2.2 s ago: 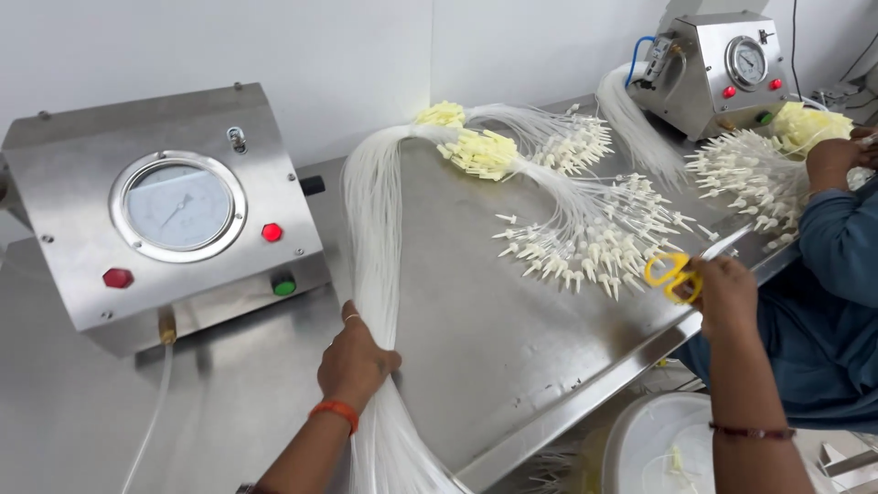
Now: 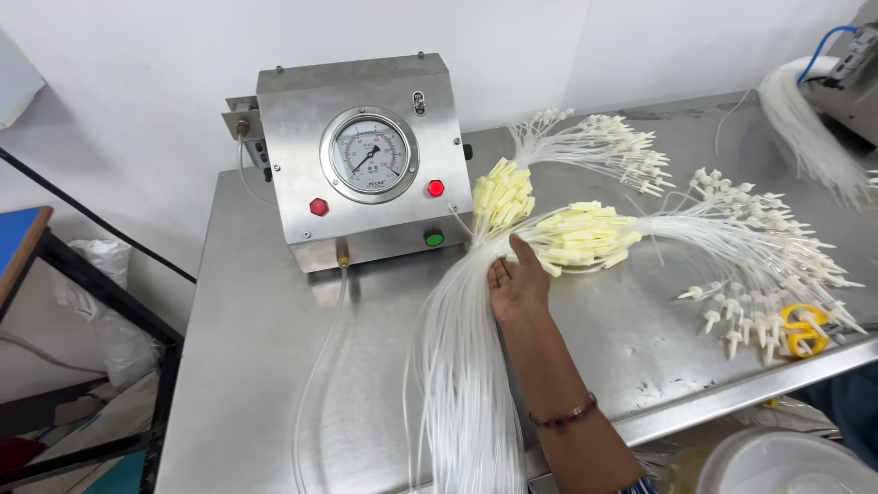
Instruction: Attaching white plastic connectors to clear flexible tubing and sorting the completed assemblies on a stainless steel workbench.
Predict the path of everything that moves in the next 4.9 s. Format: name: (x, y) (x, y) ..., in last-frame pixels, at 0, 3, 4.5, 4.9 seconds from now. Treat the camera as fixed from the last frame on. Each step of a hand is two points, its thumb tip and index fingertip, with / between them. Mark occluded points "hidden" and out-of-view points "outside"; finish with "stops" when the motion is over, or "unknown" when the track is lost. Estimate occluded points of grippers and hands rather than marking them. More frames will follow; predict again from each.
clear tubing bundle with yellow clamps and white connectors: (579, 235) outside (532, 195) (540, 191)
clear tubing bundle with yellow clamps and white connectors: (502, 195) outside (520, 232) (526, 226)
right hand: (514, 239)/(510, 248) (650, 50)/(669, 42) (569, 275)/(560, 274) (593, 278)/(581, 272)

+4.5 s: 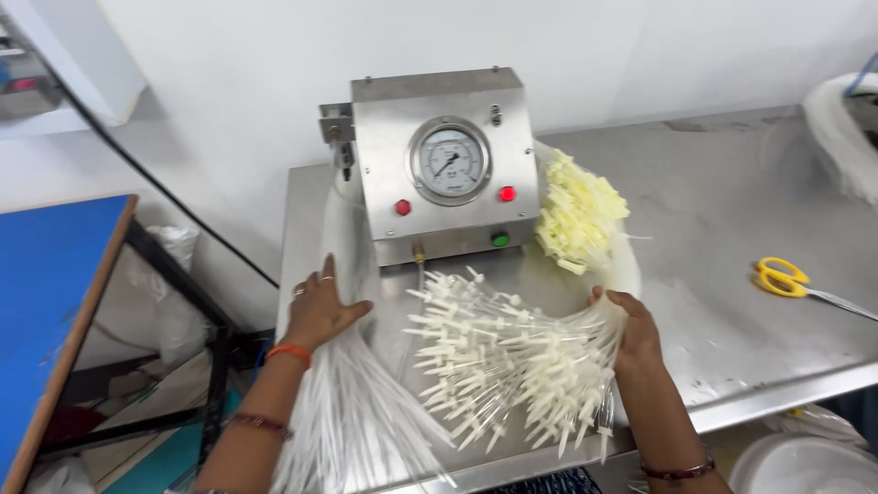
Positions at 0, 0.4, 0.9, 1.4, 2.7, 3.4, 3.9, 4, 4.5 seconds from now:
clear tubing bundle with yellow clamps and white connectors: (587, 206) (594, 203) (585, 209) (655, 196) (574, 216) (570, 247) (571, 269) stops
left hand: (369, 313)/(326, 259) (365, 330)/(325, 277) (513, 379)/(516, 305) (491, 326)/(498, 315) (549, 330)/(539, 300) (543, 384)/(526, 314) (500, 365)/(540, 336) (504, 374)/(540, 333) (556, 386)/(521, 303)
right hand: (613, 292)/(604, 289) (638, 300)/(627, 291) (672, 286)/(644, 277) (775, 300)/(725, 260) (593, 311)/(565, 292) (587, 356)/(591, 333) (831, 397)/(767, 344) (684, 398)/(648, 349) (796, 302)/(818, 282)

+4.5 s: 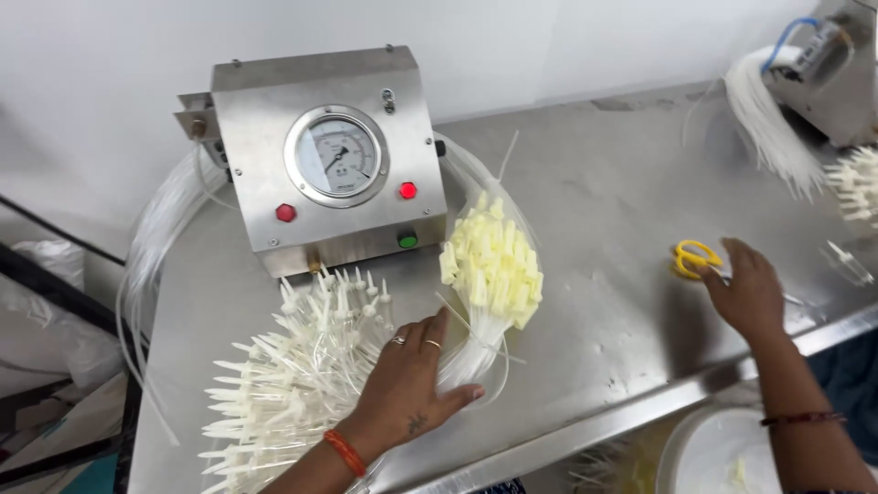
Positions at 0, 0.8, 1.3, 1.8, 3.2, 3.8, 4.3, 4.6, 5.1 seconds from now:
clear tubing bundle with yellow clamps and white connectors: (494, 263) (494, 263) (481, 257) (491, 254) (489, 259) (495, 273) (484, 248) (478, 242) (484, 250)
yellow-handled scissors: (727, 277) (579, 358) (575, 333) outside hidden hidden outside hidden outside
left hand: (480, 395)/(436, 310) (471, 343)/(480, 331) (483, 334)/(479, 332) (467, 318)/(461, 324) (458, 323)/(455, 334) (484, 330)/(439, 306) (475, 323)/(460, 322) (463, 305)/(460, 297) (477, 321)/(450, 313)
right hand: (696, 264)/(712, 243) (595, 349)/(623, 322) (622, 340)/(619, 307) (578, 440)/(561, 424) (488, 400)/(499, 414) (562, 368)/(550, 365) (586, 405)/(567, 380) (587, 358)/(558, 393) (564, 351)/(553, 390)

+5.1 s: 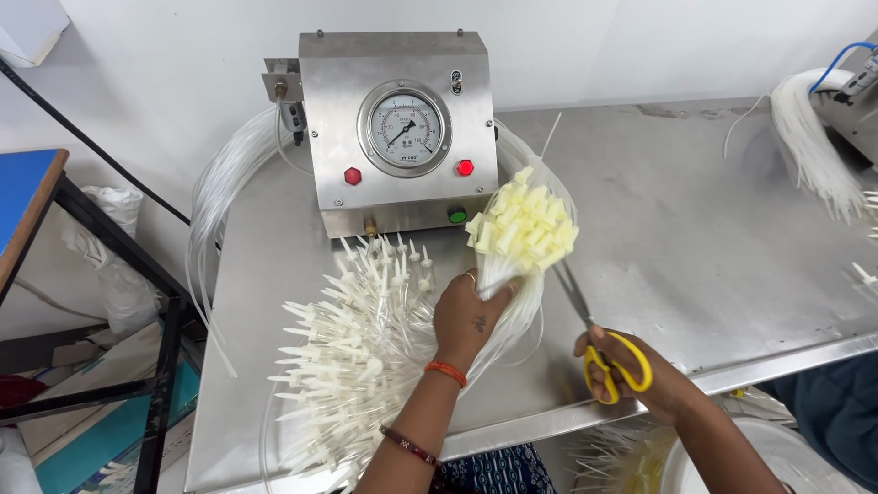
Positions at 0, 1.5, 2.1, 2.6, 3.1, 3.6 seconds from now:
clear tubing bundle with yellow clamps and white connectors: (523, 226) (508, 212) (518, 205) (527, 202) (530, 206) (523, 218)
yellow-handled scissors: (594, 333) (597, 328) (593, 320) (587, 311) (584, 317) (690, 307)
left hand: (516, 287)/(488, 279) (524, 275)/(523, 272) (529, 256)/(528, 254) (537, 247)/(536, 246) (539, 258)/(540, 254) (547, 292)/(559, 279)
right hand: (595, 324)/(579, 361) (604, 317)/(576, 348) (597, 322)/(572, 354) (585, 319)/(565, 346) (575, 321)/(576, 349) (664, 325)/(679, 315)

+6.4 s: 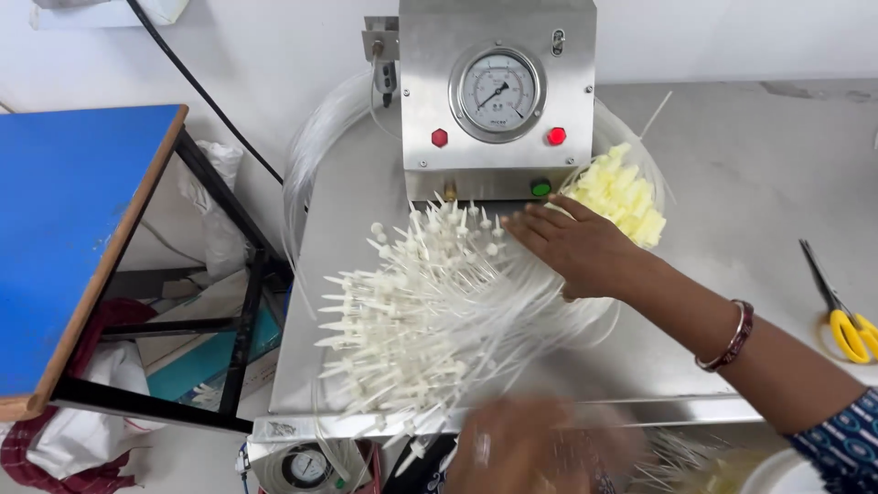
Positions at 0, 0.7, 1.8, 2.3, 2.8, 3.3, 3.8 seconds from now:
clear tubing bundle with yellow clamps and white connectors: (615, 199) (651, 214) (680, 207) (660, 233) (648, 229) (657, 232) (661, 231)
right hand: (564, 295)/(504, 218) (597, 356)/(580, 277) (615, 323)/(627, 287) (595, 323)/(613, 285) (582, 334)/(594, 293) (606, 345)/(601, 301) (623, 342)/(617, 298)

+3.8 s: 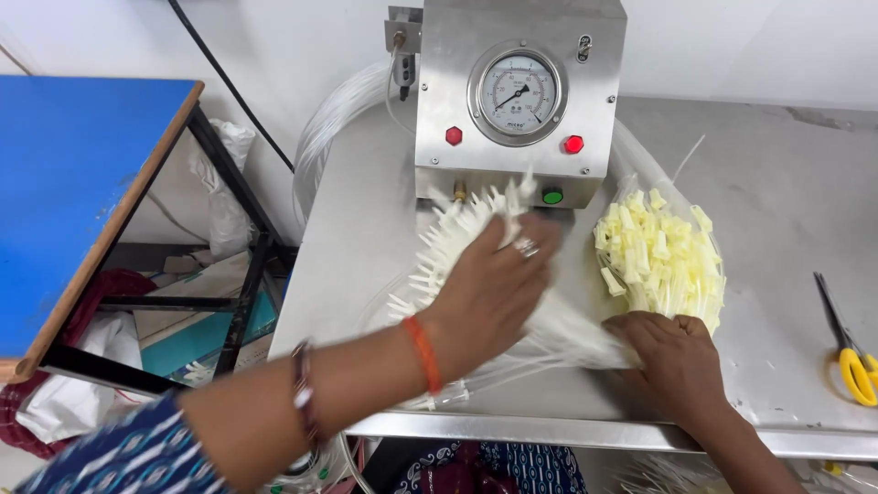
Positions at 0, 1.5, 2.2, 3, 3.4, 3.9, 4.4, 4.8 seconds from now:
clear tubing bundle with yellow clamps and white connectors: (661, 258) (664, 258) (658, 268) (648, 268) (658, 279) (659, 271) (664, 267) (659, 284)
left hand: (528, 296)/(540, 265) (576, 291)/(575, 287) (590, 271)/(599, 249) (564, 255)/(560, 256) (569, 227)/(592, 211) (524, 329)/(566, 309) (478, 401)/(521, 333) outside/(457, 475)
right hand: (617, 366)/(614, 321) (593, 350)/(617, 316) (603, 328)/(599, 334) (588, 335)/(613, 314) (586, 345)/(625, 356) (602, 372)/(579, 321) (629, 389)/(601, 323) (588, 411)/(594, 347)

